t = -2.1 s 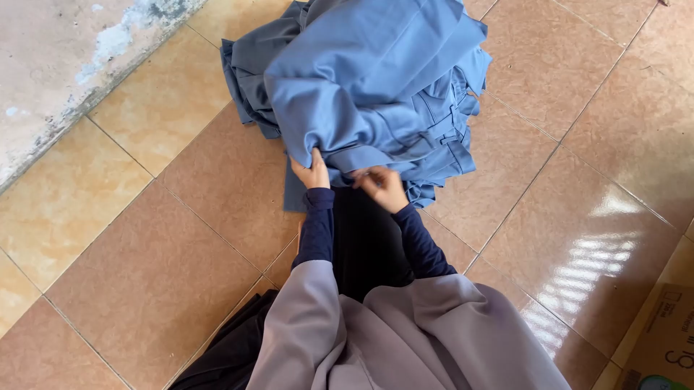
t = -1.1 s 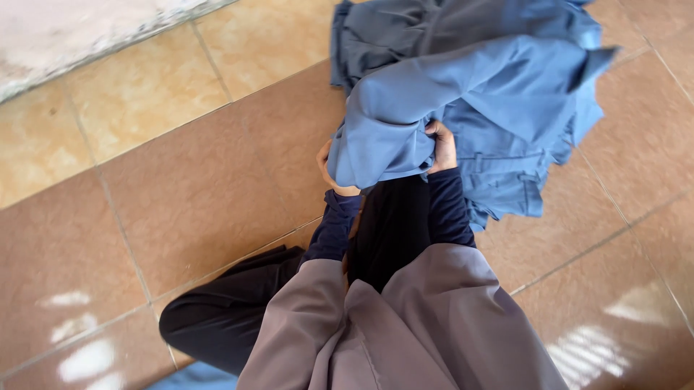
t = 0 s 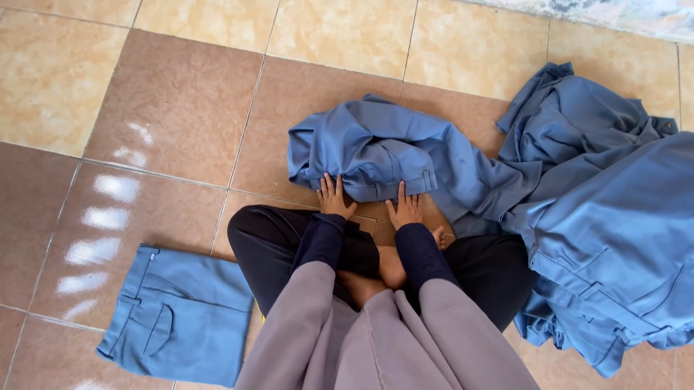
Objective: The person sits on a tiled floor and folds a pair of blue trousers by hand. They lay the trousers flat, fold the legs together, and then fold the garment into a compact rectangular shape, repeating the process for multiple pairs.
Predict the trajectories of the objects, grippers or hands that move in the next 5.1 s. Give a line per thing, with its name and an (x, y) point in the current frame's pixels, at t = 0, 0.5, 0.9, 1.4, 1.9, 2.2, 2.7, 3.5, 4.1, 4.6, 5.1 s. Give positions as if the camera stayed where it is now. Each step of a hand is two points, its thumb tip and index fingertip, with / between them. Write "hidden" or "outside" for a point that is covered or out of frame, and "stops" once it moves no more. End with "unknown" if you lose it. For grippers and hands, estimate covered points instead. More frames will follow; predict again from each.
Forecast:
blue trousers: (396, 146) (394, 151) (388, 157) (391, 153) (384, 157) (371, 145) (401, 172) (401, 148) (387, 159) (377, 148) (399, 104)
left hand: (356, 205)/(339, 173) (315, 183)/(321, 181) (305, 171)/(313, 173) (401, 201)/(399, 169) (351, 185)/(357, 168) (320, 138)/(328, 121) (311, 132)/(317, 119) (377, 172)/(369, 146) (357, 153)/(373, 145) (292, 108)/(299, 104) (273, 131)/(270, 124)
right hand: (387, 199)/(403, 181) (392, 197)/(415, 180) (410, 197)/(420, 192) (407, 202)/(435, 189) (382, 209)/(404, 201) (399, 204)/(402, 195) (499, 197)/(468, 164) (383, 166)/(388, 160) (395, 168)/(401, 169) (420, 141)/(423, 143) (439, 165)/(444, 161)

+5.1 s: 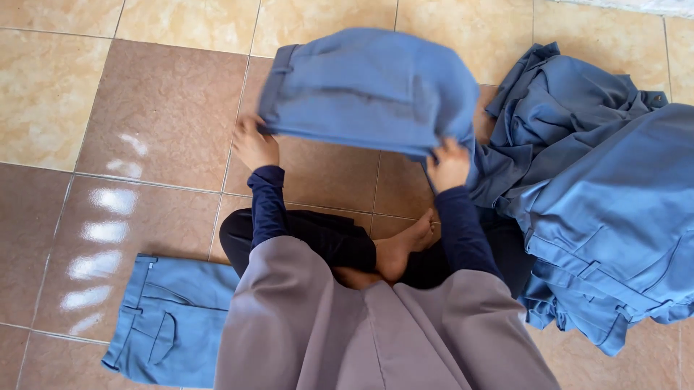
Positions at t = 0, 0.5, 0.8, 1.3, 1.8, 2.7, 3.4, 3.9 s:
blue trousers: (385, 97) (396, 130) (393, 132) (344, 141) (319, 143) (370, 156) (342, 132) (336, 136)
left hand: (261, 133)/(256, 126) (367, 191)/(363, 152) (344, 141)/(357, 119) (311, 114)/(315, 82) (264, 95)/(262, 71) (284, 126)/(263, 111) (273, 173)/(240, 165) (339, 173)/(312, 150)
right hand: (430, 156)/(434, 152) (399, 175)/(400, 172) (390, 173)/(396, 169) (386, 180)/(386, 179) (366, 216)/(371, 205) (501, 147)/(495, 143) (416, 192)/(418, 176) (439, 186)/(452, 174)

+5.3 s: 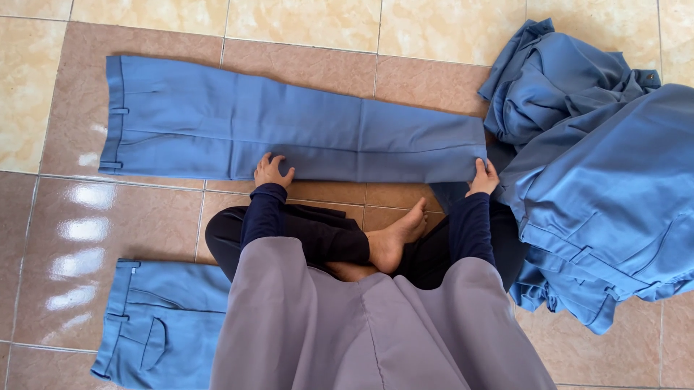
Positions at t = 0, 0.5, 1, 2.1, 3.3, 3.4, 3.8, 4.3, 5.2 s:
blue trousers: (298, 128) (278, 125) (272, 123) (249, 123) (249, 122) (263, 122) (350, 135) (353, 133) (348, 138)
left hand: (294, 168)/(284, 158) (304, 165)/(298, 160) (351, 169)/(349, 168) (283, 139)/(281, 132) (263, 163)/(250, 148) (278, 163)/(265, 150) (276, 154)/(265, 148) (277, 157)/(255, 155) (275, 155)/(271, 155)
right hand: (477, 156)/(482, 155) (397, 159)/(406, 146) (378, 173)/(378, 168) (367, 181)/(382, 161) (365, 175)/(362, 165) (381, 174)/(378, 163) (497, 159)/(496, 154) (452, 170)/(464, 168) (424, 148)/(436, 146)

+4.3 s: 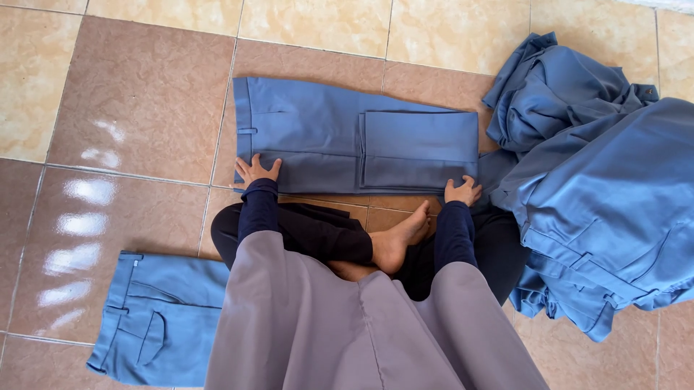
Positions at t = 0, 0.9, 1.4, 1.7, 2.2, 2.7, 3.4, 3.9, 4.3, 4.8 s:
blue trousers: (356, 139) (351, 143) (337, 144) (332, 144) (318, 141) (302, 140) (341, 133) (336, 142) (352, 139) (353, 141)
left hand: (280, 159)/(258, 156) (278, 157)/(274, 157) (373, 151)/(368, 157) (367, 152)/(363, 146) (295, 140)/(287, 136) (254, 166)/(228, 160) (338, 178)/(321, 149) (338, 192)/(318, 151) (323, 174)/(308, 151) (308, 173)/(292, 169)
right hand: (451, 179)/(463, 177) (426, 155)/(437, 154) (369, 169)/(376, 171) (368, 181)/(379, 158) (374, 193)/(389, 167) (339, 197)/(350, 168) (360, 201)/(360, 194) (386, 171)/(399, 153) (379, 181)/(390, 183) (378, 190)/(381, 185)

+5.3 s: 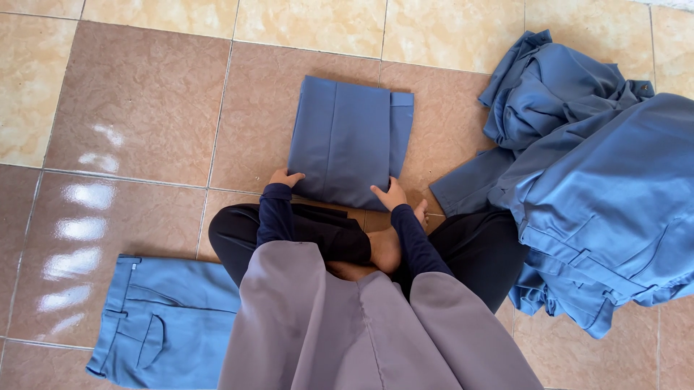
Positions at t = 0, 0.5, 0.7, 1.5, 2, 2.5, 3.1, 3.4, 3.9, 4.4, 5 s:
blue trousers: (349, 142) (350, 143) (350, 144) (349, 145) (350, 144) (348, 145) (410, 107) (378, 136) (378, 137) (344, 147) (345, 148)
left hand: (305, 174)/(293, 171) (306, 174)/(292, 175) (304, 175)/(292, 176) (302, 171)/(288, 175) (303, 172)/(287, 173) (342, 184)/(325, 159) (379, 162)/(375, 151) (303, 165)/(304, 161) (348, 175)/(329, 172) (309, 188)/(293, 181) (293, 161)/(284, 158)
right hand: (370, 184)/(388, 177) (364, 188)/(369, 181) (360, 188)/(367, 176) (360, 194)/(366, 185) (367, 192)/(377, 185) (374, 176)/(395, 168) (365, 132)/(384, 99) (318, 176)/(322, 160) (411, 167)/(430, 154) (380, 175)/(402, 153) (394, 160)/(399, 157)

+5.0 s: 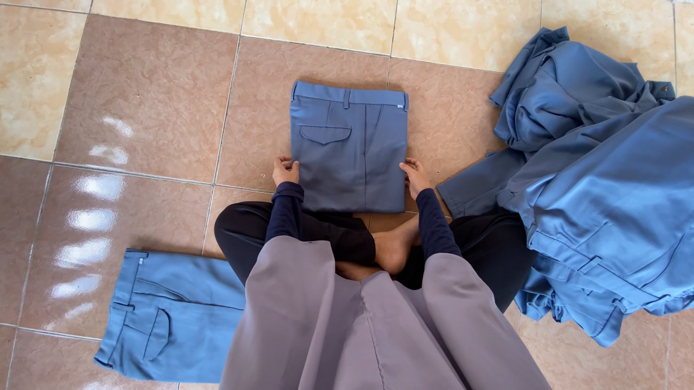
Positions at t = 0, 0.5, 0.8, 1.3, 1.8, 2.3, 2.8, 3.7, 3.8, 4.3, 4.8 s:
blue trousers: (349, 148) (349, 147) (350, 147) (353, 146) (353, 148) (353, 146) (353, 146) (361, 161) (363, 163) (354, 152) (226, 190)
left hand: (296, 160)/(288, 158) (300, 162)/(292, 165) (303, 163)/(296, 170) (303, 162)/(294, 164) (302, 195)/(299, 185) (304, 159)/(296, 160) (310, 164)/(293, 162) (322, 155)/(313, 159) (322, 153)/(315, 158) (297, 153)/(293, 174) (160, 230)/(173, 251)
right hand: (398, 162)/(404, 159) (393, 162)/(403, 153) (391, 164)/(399, 156) (405, 159)/(407, 158) (405, 191)/(408, 194) (400, 158)/(404, 156) (391, 160)/(409, 158) (398, 157)/(413, 162) (400, 153)/(418, 160) (399, 146)/(419, 142) (280, 163)/(301, 140)

